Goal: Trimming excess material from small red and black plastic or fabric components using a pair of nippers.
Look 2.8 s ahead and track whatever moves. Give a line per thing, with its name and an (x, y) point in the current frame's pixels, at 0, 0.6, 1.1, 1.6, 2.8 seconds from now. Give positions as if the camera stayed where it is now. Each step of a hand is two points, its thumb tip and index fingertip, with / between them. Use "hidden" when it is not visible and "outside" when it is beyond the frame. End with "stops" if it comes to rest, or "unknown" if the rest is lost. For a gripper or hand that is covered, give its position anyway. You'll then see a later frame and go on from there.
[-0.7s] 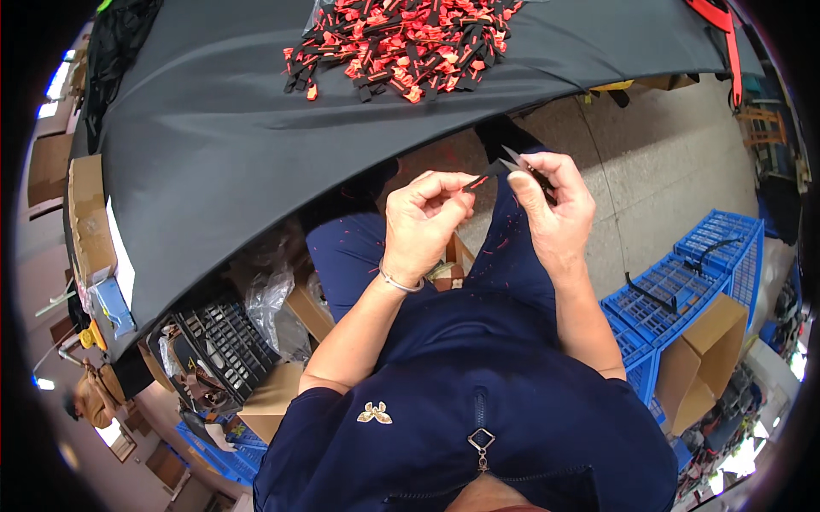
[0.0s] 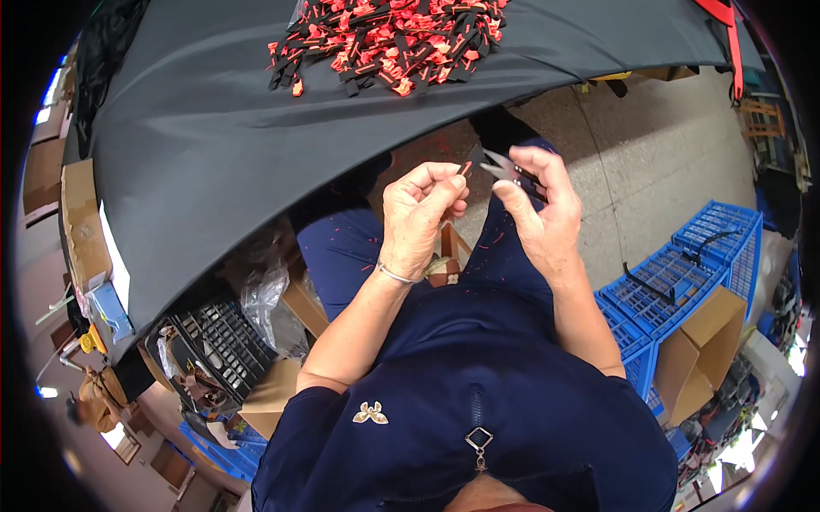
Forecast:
small black thread nippers: (515, 175) (512, 183) (524, 159) (514, 146) (514, 147)
small red and black fabric tab: (464, 170) (475, 177) (323, 187) (295, 311) hidden
left hand: (457, 178)/(463, 173) (473, 189)/(474, 174) (330, 203)/(326, 198) (301, 311)/(293, 314) (382, 64)/(381, 57)
right hand: (499, 182)/(514, 160) (500, 186)/(515, 179) (525, 164)/(528, 159) (518, 156)/(516, 149) (512, 149)/(512, 147)

